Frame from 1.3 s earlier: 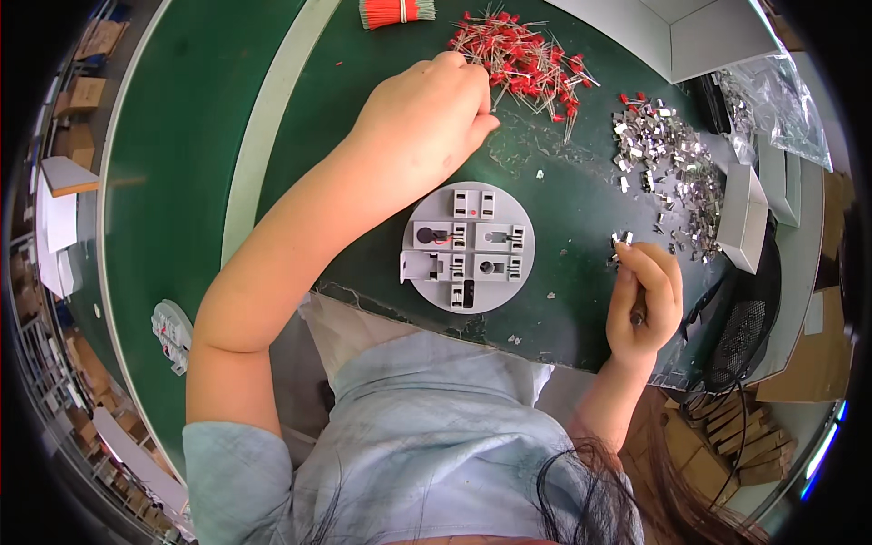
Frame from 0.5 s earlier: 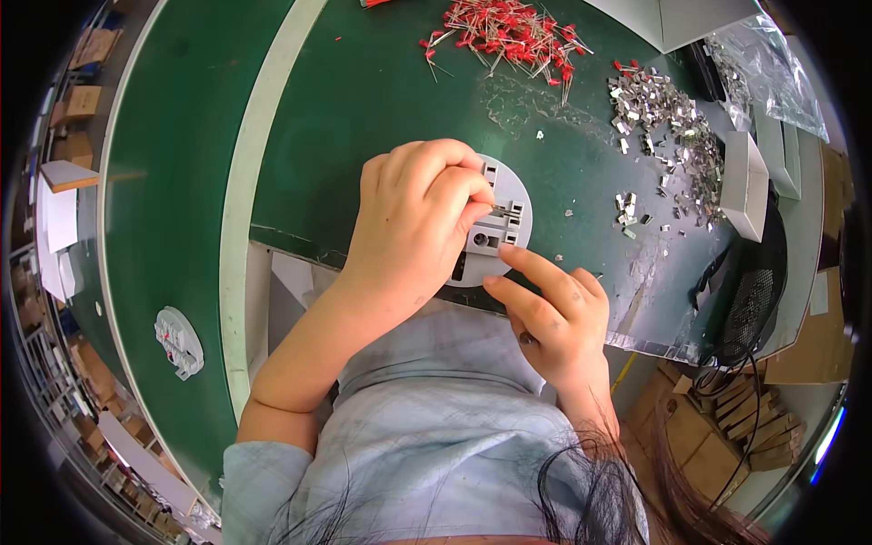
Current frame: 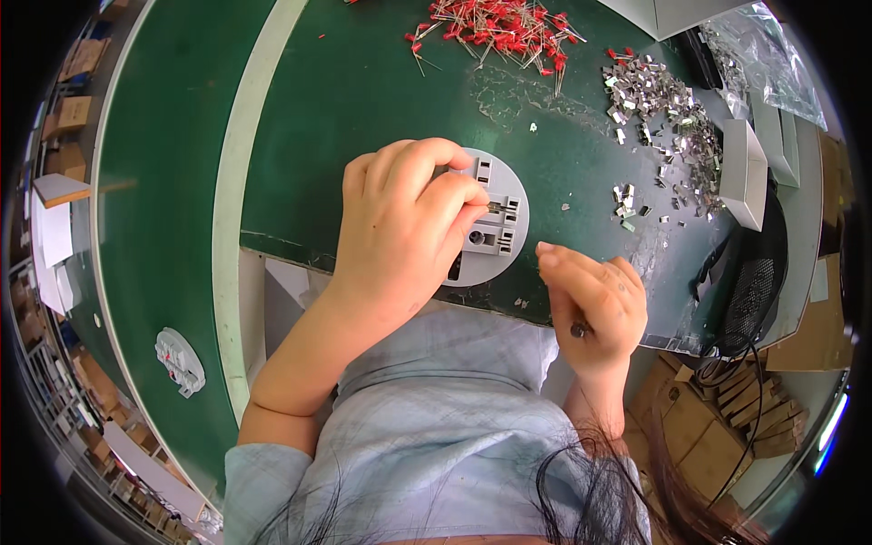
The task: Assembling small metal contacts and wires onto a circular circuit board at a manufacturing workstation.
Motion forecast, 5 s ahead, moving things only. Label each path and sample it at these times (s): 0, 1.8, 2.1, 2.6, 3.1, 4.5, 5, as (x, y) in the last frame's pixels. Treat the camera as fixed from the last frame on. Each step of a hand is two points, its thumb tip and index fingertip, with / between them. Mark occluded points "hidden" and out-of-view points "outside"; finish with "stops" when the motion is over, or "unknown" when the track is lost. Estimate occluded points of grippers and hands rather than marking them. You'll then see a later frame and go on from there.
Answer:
round grey plastic socket board: (463, 218) (471, 209) (475, 209) (473, 227) (478, 224) stops
small dark-handled screwdriver: (579, 327) (571, 259) (560, 268) (666, 265) (624, 283) (584, 277) (580, 277)
red LED with wire legs: (493, 206) (505, 206) (507, 204) (496, 214) (501, 216) (509, 216) (511, 217)
small metal contact clip: (541, 248) (530, 212) (519, 205) hidden hidden hidden hidden
small metal contact clip: hidden hidden hidden (640, 220) (589, 214) (541, 227) (530, 232)
left hand: (466, 205)/(471, 198) (476, 212)/(479, 200) (478, 209)/(482, 197) (476, 220)/(475, 213) (479, 220)/(478, 210) (478, 222)/(483, 213) (477, 221)/(485, 214)
right hand: (549, 285)/(540, 259) (544, 222)/(534, 204) (549, 235)/(531, 207) (641, 234)/(650, 220) (601, 239)/(601, 216) (535, 242)/(551, 233) (526, 247)/(544, 235)

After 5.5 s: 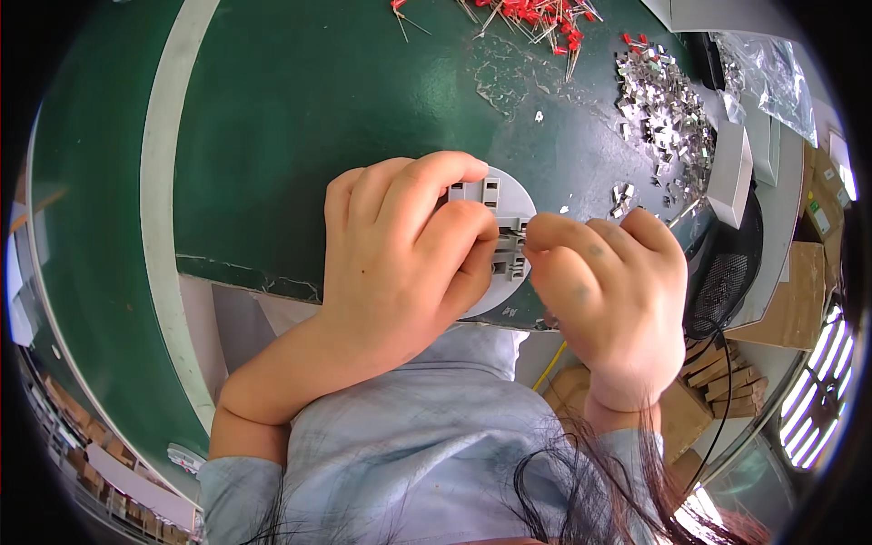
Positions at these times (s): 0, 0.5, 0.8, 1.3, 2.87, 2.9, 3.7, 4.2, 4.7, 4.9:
round grey plastic socket board: (470, 241) (466, 242) (462, 243) (462, 245) (144, 423) stops
round grey plastic socket board: hidden hidden hidden hidden hidden hidden (437, 210) (427, 199) (430, 191) (433, 203)
small dark-handled screwdriver: (620, 253) (591, 271) (588, 275) (580, 285) (632, 214) (634, 213) (614, 252) (618, 254) (557, 277) (520, 297)
red LED with wire legs: hidden hidden hidden hidden hidden hidden hidden hidden (444, 161) (455, 205)
left hand: (459, 240)/(473, 234) (462, 230)/(474, 227) (463, 220)/(472, 218) (471, 226)/(474, 227) (114, 292)/(62, 284) (111, 270)/(54, 261) (437, 234)/(487, 147) (396, 40)/(383, 27) (419, 154)/(414, 140) (433, 210)/(429, 205)
right hand: (536, 257)/(554, 273) (533, 247)/(537, 238) (536, 254)/(529, 242) (755, 382)/(641, 366) (614, 188)/(619, 179) (610, 186)/(615, 176) (583, 204)/(596, 196) (588, 204)/(601, 196) (525, 216)/(522, 206) (497, 245)/(491, 237)

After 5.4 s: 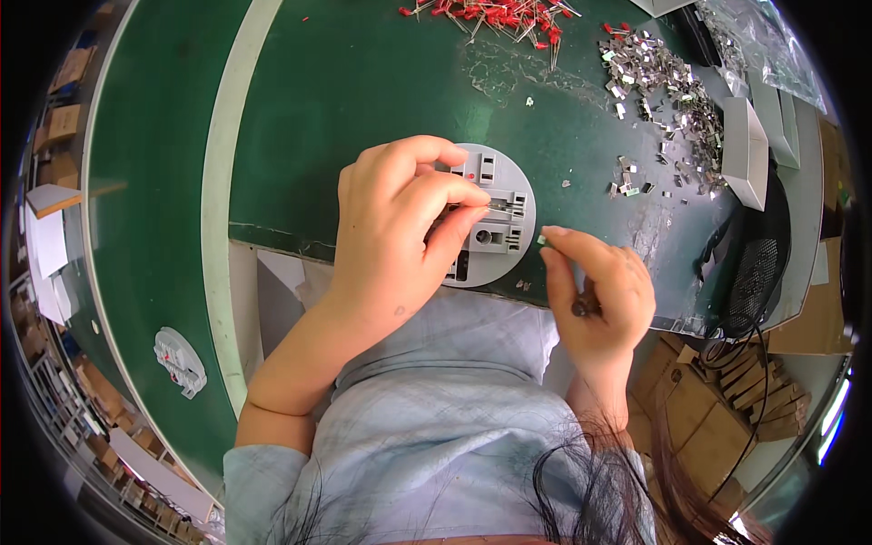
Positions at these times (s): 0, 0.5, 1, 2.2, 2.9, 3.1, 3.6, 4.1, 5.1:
round grey plastic socket board: (469, 215) (470, 219) (473, 219) (476, 218) (469, 217) (471, 215) (488, 215) (494, 216) (497, 213)
small dark-handled screwdriver: (585, 304) (604, 293) (602, 258) (566, 258) (658, 252) (638, 234) (622, 285) (604, 253) (605, 248)
red LED with wire legs: (493, 206) (498, 206) (504, 209) (509, 207) (505, 206) (508, 203) (516, 198) (523, 197) (526, 194)
small metal contact clip: (542, 240) (560, 226) (541, 220) (526, 208) hidden hidden hidden hidden hidden
small metal contact clip: hidden hidden hidden hidden (615, 189) (604, 183) (568, 223) (555, 206) (555, 206)
left hand: (464, 206)/(472, 201) (474, 208)/(473, 201) (468, 215)/(481, 202) (473, 216)/(483, 202) (468, 202)/(480, 195) (467, 210)/(483, 205) (479, 206)/(492, 194) (493, 207)/(499, 195) (493, 204)/(502, 194)
right hand: (542, 253)/(553, 236) (553, 238)/(569, 225) (545, 225)/(559, 214) (546, 212)/(539, 201) (624, 236)/(621, 197) (624, 212)/(615, 184) (564, 243)/(576, 227) (556, 219)/(564, 206) (555, 217)/(563, 206)

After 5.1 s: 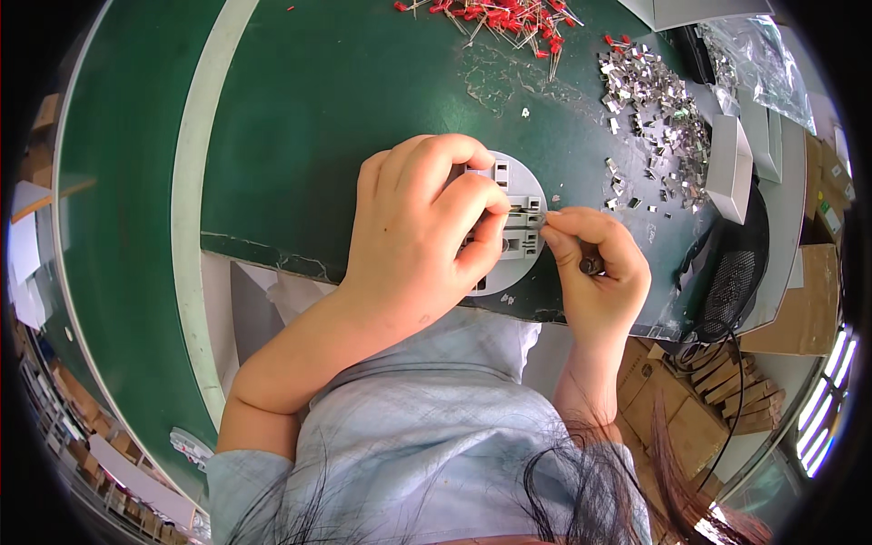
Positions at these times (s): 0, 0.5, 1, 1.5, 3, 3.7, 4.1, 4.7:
round grey plastic socket board: (481, 223) (482, 225) (486, 228) (490, 228) (503, 232) (500, 234) (485, 225) (489, 222)
small dark-handled screwdriver: (590, 263) (589, 268) (596, 257) (604, 245) (546, 245) (591, 269) (569, 249) (560, 240)
small metal contact clip: (542, 221) (534, 227) (536, 210) (535, 218) (515, 210) stops
right hand: (540, 230)/(550, 220) (535, 231)/(551, 227) (546, 233)/(575, 247) (551, 236)/(556, 216) (527, 228)/(529, 215) (534, 264)/(518, 200) (532, 219)/(538, 205) (533, 216)/(533, 205)

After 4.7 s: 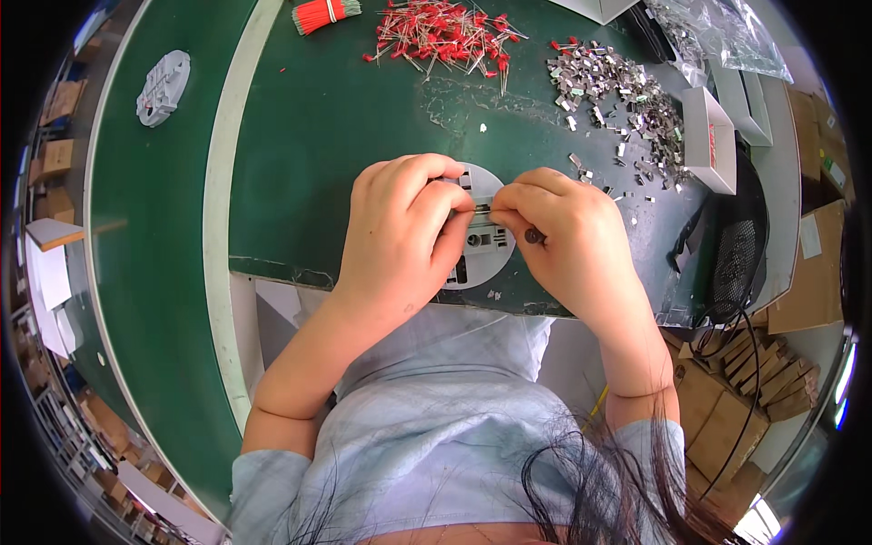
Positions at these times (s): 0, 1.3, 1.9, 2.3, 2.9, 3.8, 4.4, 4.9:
round grey plastic socket board: (459, 226) (465, 220) (466, 224) (466, 227) (132, 280) (153, 321) stops
small dark-handled screwdriver: (534, 236) (551, 222) (532, 186) (503, 159) (621, 212) (619, 207) (589, 207) (522, 264)
left hand: (459, 215)/(461, 207) (482, 286)/(474, 209) (472, 290)/(476, 200) (472, 290)/(477, 200) (152, 303)/(114, 286) (470, 186)/(496, 108) (484, 75)/(464, 70) (418, 190)/(413, 182)
right hand: (507, 218)/(504, 208) (725, 285)/(615, 273) (688, 182)/(584, 218) (568, 94)/(544, 159) (593, 190)/(588, 173) (584, 163)/(587, 149) (550, 173)/(551, 155) (485, 247)/(480, 232)

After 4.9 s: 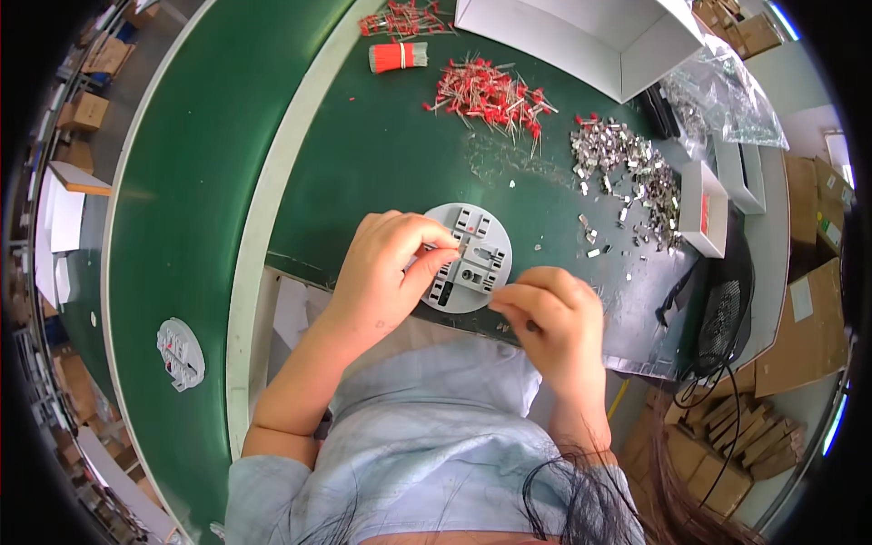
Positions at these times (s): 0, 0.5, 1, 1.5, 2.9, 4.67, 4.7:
small dark-handled screwdriver: (534, 326) (569, 327) (557, 303) (553, 297) (531, 289) (578, 286) (575, 286)
red LED with wire legs: (461, 249) (487, 263) (485, 259) (488, 257) (490, 255) hidden hidden
small metal contact clip: hidden (532, 291) (515, 278) (514, 271) (504, 258) hidden hidden
left hand: (447, 257)/(444, 250) (471, 261)/(472, 254) (468, 262)/(468, 254) (469, 257)/(468, 254) (463, 259)/(468, 252) (475, 249)/(477, 241) (476, 249)/(477, 240)
right hand: (502, 310)/(500, 297) (535, 299)/(541, 288) (522, 286)/(526, 272) (529, 283)/(521, 264) (516, 263)/(519, 258) (543, 257)/(550, 242) (539, 258)/(545, 242)

